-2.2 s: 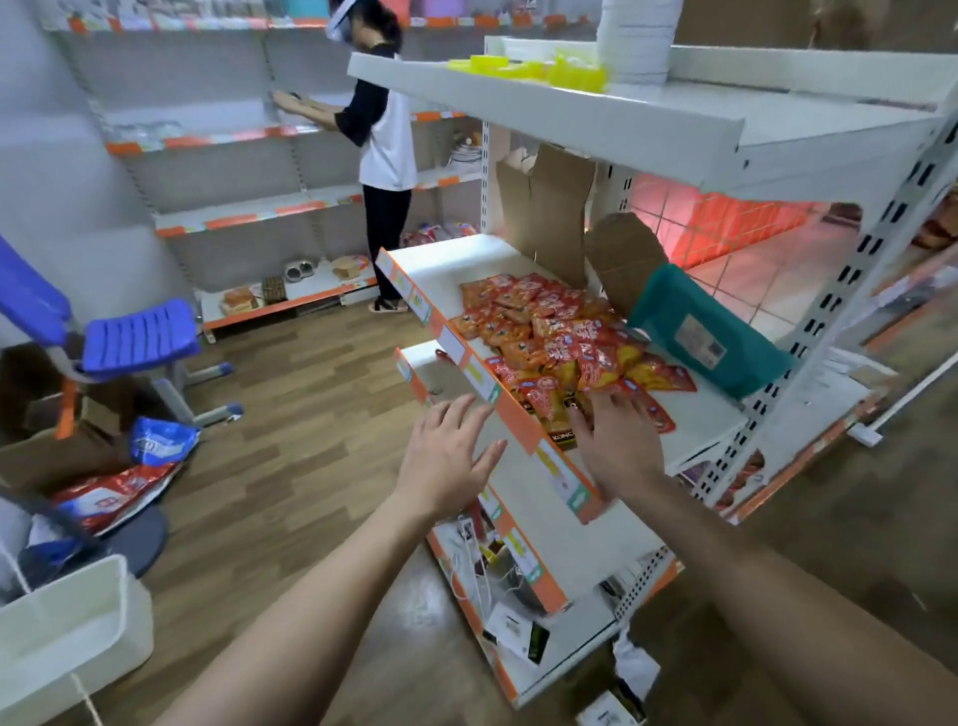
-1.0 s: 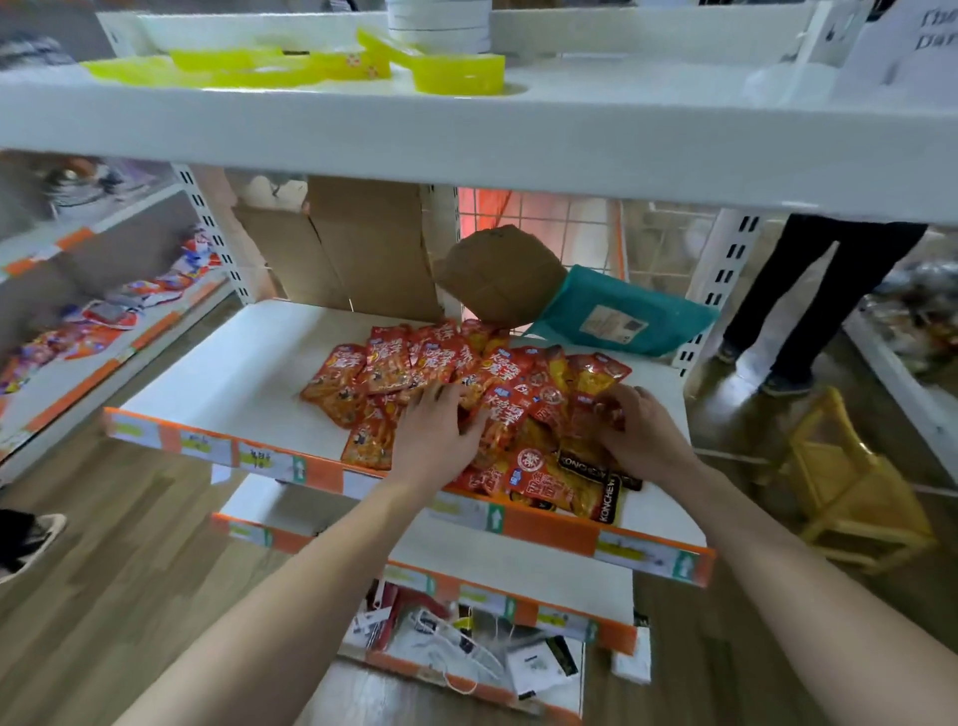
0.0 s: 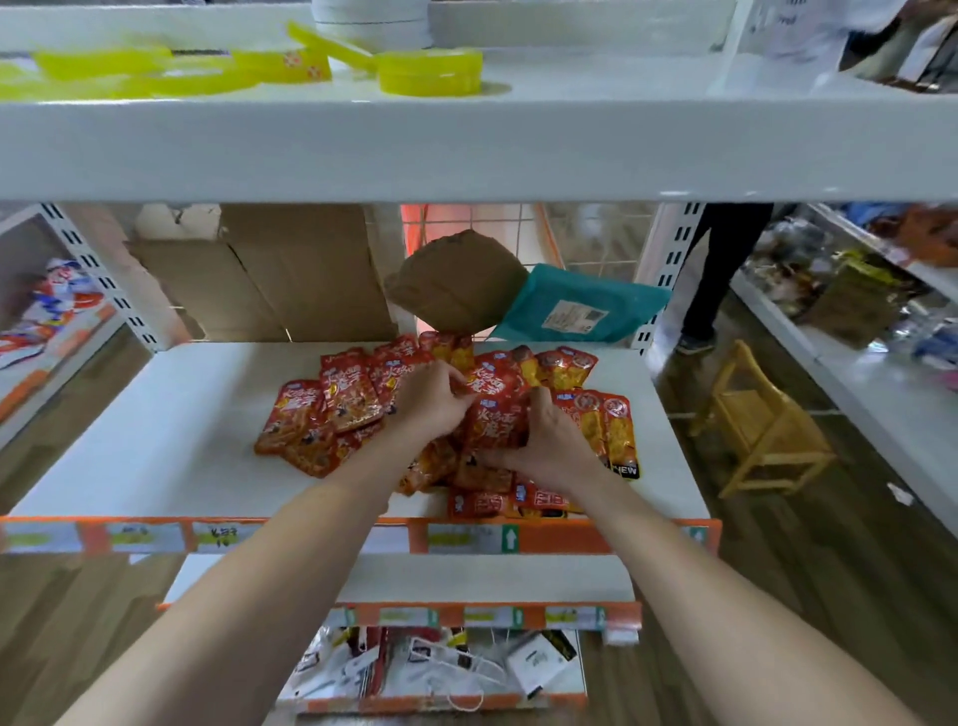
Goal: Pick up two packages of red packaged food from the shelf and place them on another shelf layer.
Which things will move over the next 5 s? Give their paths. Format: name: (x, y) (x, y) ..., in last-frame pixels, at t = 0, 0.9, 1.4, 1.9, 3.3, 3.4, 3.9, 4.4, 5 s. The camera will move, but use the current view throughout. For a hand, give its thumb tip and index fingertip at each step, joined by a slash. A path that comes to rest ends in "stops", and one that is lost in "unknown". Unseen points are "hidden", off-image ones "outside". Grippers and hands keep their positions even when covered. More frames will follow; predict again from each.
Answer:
red snack packet: (493, 383) (443, 401) (471, 403) (789, 487) outside outside outside outside outside
red snack packet: (493, 434) (515, 420) (534, 395) (866, 526) outside outside outside outside outside
left hand: (475, 392)/(458, 378) (449, 407)/(432, 387) (470, 417)/(450, 379) (768, 507)/(769, 458) outside outside outside outside outside
right hand: (476, 453)/(522, 398) (501, 438)/(524, 395) (526, 403)/(532, 375) (849, 548)/(862, 500) outside outside outside outside outside

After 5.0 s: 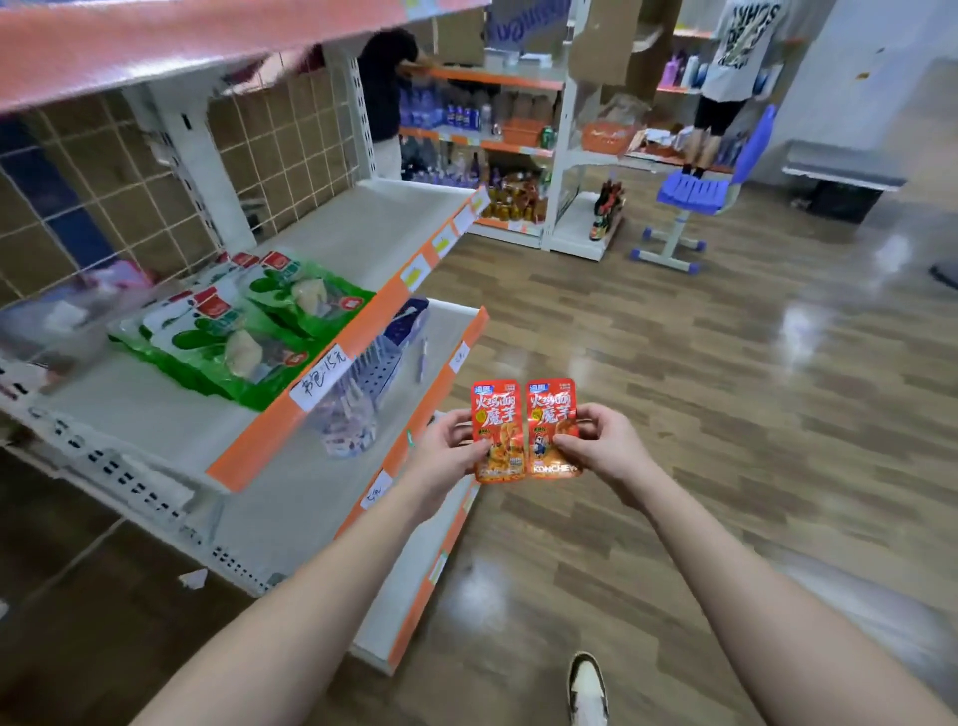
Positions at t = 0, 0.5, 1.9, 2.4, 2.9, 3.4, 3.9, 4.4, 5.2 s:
red snack packet: (498, 430) (492, 309) (325, 226) (311, 231) (292, 235) (313, 211) hidden hidden hidden
red snack packet: (552, 428) (523, 304) (337, 215) (337, 214) (337, 215) (338, 212) (298, 230) (294, 239) (294, 241)
left hand: (489, 444)/(486, 419) (484, 332)/(471, 313) (346, 236)/(310, 230) (330, 248)/(317, 244) (314, 253)/(295, 245) (361, 237)/(359, 237) (360, 245)/(353, 247) stops
right hand: (556, 443)/(560, 424) (527, 313)/(526, 297) (339, 221)/(332, 214) (341, 223)/(334, 213) (340, 223)/(333, 212) (342, 222)/(334, 211) (301, 243)/(291, 228) (296, 253)/(285, 238) (294, 255)/(286, 236)

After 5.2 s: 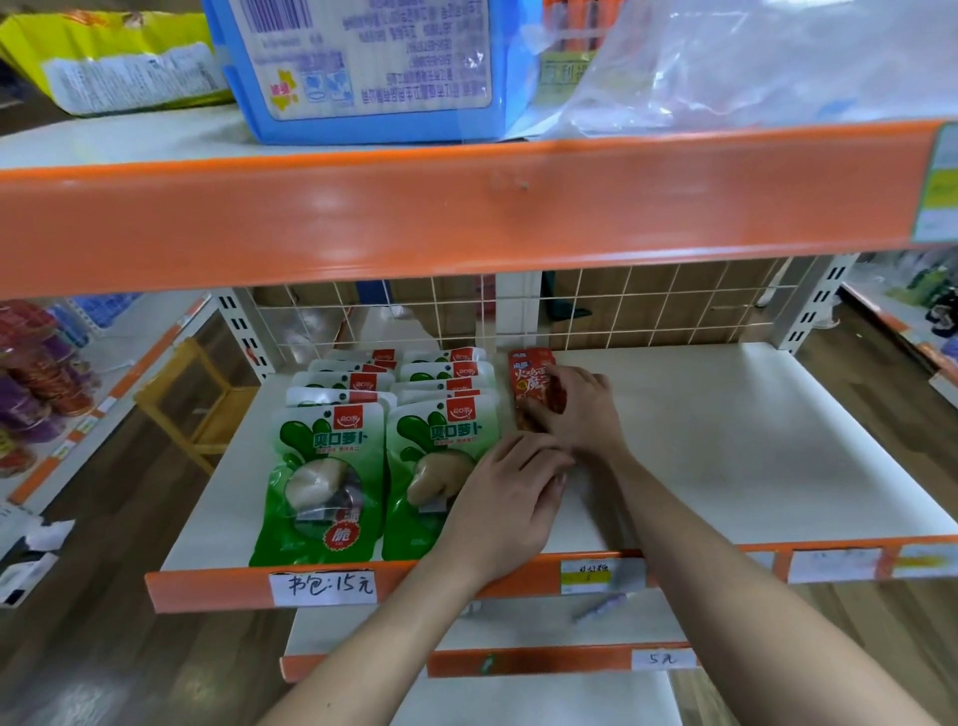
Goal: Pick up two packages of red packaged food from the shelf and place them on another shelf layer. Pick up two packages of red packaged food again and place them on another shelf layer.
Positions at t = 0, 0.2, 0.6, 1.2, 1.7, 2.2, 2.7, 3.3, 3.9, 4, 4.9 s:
red snack packet: (534, 385) (536, 385) (548, 393) (558, 422) hidden hidden hidden hidden hidden hidden hidden
left hand: (559, 471)/(565, 461) (557, 469)/(561, 459) (547, 466)/(549, 450) (325, 499)/(288, 452) outside outside outside outside outside outside outside
right hand: (524, 398)/(551, 366) (526, 395)/(553, 368) (551, 387)/(566, 365) (359, 472)/(344, 402) outside outside outside outside outside outside outside

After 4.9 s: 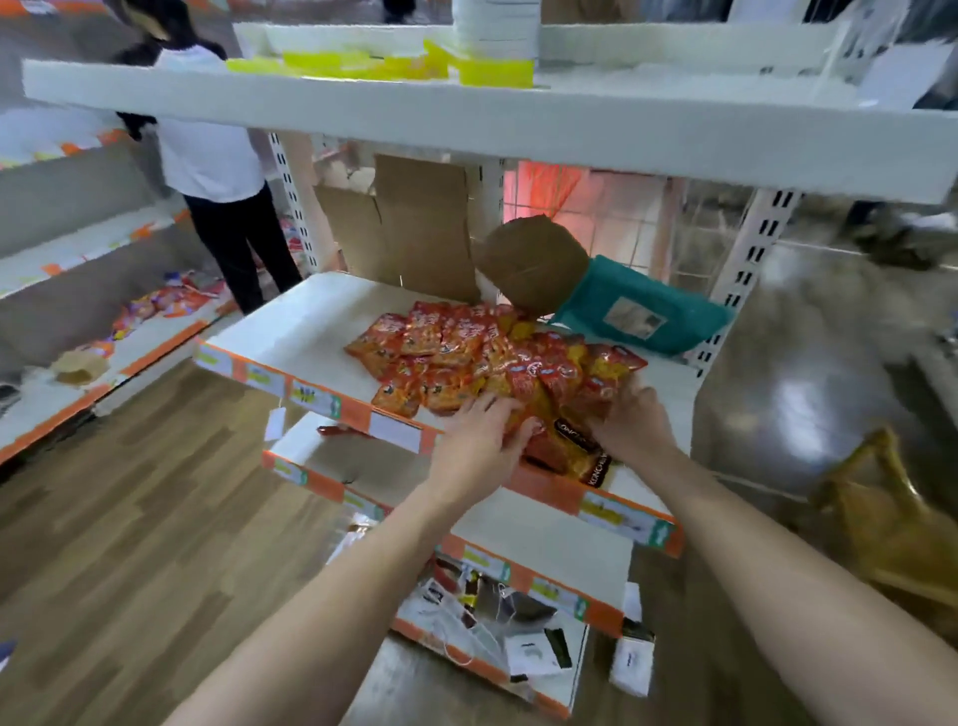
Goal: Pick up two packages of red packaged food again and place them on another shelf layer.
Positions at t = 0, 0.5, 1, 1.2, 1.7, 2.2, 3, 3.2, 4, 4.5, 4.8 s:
red and yellow KONCHEW packet: hidden (562, 383) (557, 379) (550, 376) (520, 346) (571, 375) outside outside hidden hidden hidden
red and yellow KONCHEW packet: hidden (608, 404) (604, 408) (606, 401) (590, 385) (629, 386) outside outside hidden hidden hidden
left hand: (533, 419)/(520, 412) (576, 393)/(534, 385) (566, 395)/(534, 379) (556, 391)/(533, 369) (521, 349)/(506, 331) (563, 384)/(561, 360) outside outside unknown
right hand: (580, 406)/(618, 388) (586, 406)/(614, 389) (604, 411)/(619, 400) (607, 405)/(619, 402) (595, 405)/(603, 390) (628, 414)/(637, 399) outside outside unknown

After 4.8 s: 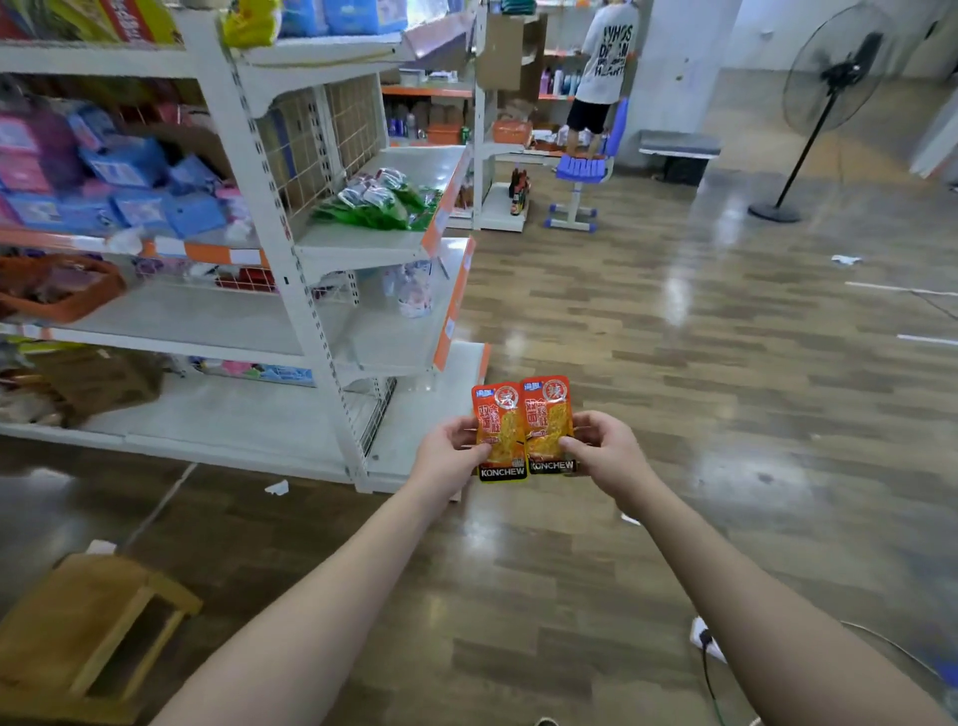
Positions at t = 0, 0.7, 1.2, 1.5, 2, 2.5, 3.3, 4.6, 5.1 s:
red and yellow KONCHEW packet: (498, 431) (532, 287) (518, 223) (506, 204) (469, 164) (418, 140) (392, 157) (390, 156) hidden
red and yellow KONCHEW packet: (548, 425) (570, 284) (544, 228) (525, 207) (474, 169) (412, 152) (382, 163) (381, 160) (378, 181)
left hand: (488, 451)/(487, 431) (526, 298)/(522, 289) (513, 236)/(511, 225) (504, 215)/(499, 208) (469, 175)/(461, 168) (419, 150)/(410, 146) (396, 168)/(373, 155) (394, 160)/(383, 163) (395, 162)/(386, 165)
right hand: (563, 444)/(561, 430) (579, 287)/(578, 277) (553, 226)/(553, 219) (537, 204)/(535, 197) (489, 164)/(487, 158) (430, 143)/(426, 142) (399, 149)/(395, 149) (399, 146)/(394, 143) (395, 157)/(386, 157)

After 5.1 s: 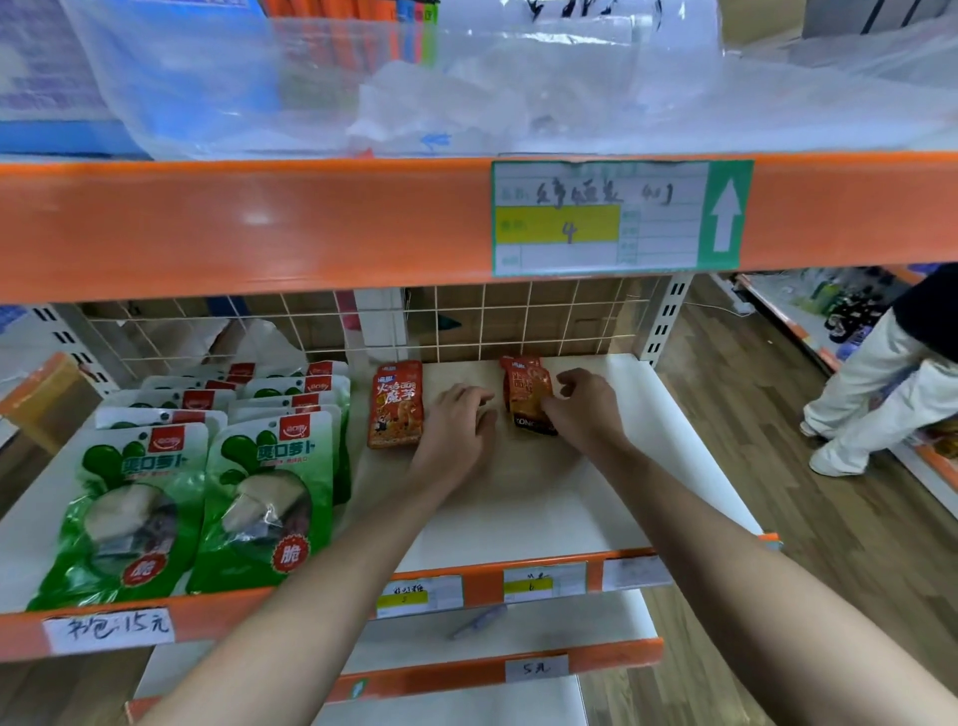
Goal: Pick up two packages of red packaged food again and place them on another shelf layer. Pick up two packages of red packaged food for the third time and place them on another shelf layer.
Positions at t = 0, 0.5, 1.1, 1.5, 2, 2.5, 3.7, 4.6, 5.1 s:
left hand: (490, 404)/(488, 392) (489, 404)/(486, 390) (490, 407)/(488, 392) (495, 420)/(492, 406) (393, 490)/(370, 458) outside outside outside outside
right hand: (544, 391)/(561, 376) (528, 390)/(545, 375) (527, 394)/(544, 375) (528, 391)/(543, 377) (425, 446)/(428, 401) outside outside outside outside

